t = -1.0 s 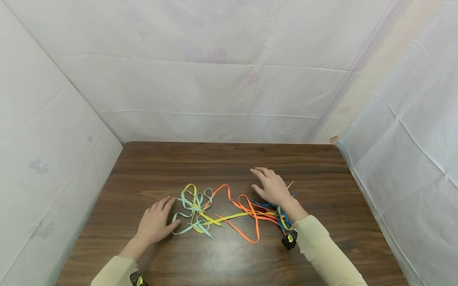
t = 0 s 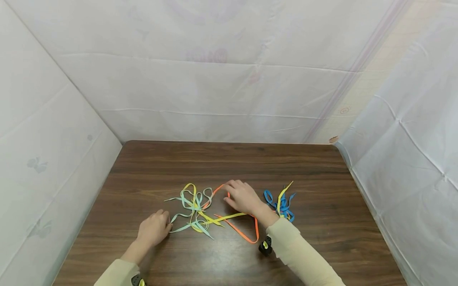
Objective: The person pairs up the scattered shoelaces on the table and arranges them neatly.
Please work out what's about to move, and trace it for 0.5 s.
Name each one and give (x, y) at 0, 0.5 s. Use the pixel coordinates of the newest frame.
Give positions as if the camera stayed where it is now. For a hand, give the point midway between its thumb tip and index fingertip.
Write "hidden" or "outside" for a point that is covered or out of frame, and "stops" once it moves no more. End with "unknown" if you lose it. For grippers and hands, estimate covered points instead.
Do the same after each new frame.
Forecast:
right hand: (217, 194) (202, 204)

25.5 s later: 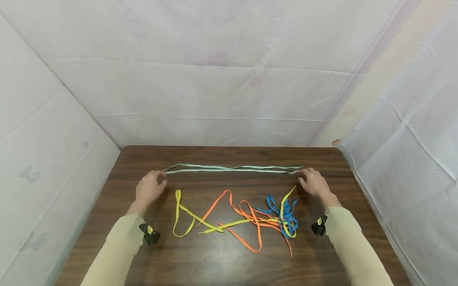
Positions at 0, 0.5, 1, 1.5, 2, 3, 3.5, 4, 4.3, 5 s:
yellow shoelace: (179, 207) (179, 207) (179, 207) (179, 207) (178, 207) (177, 204) (173, 198) (172, 195) (169, 196) (166, 201)

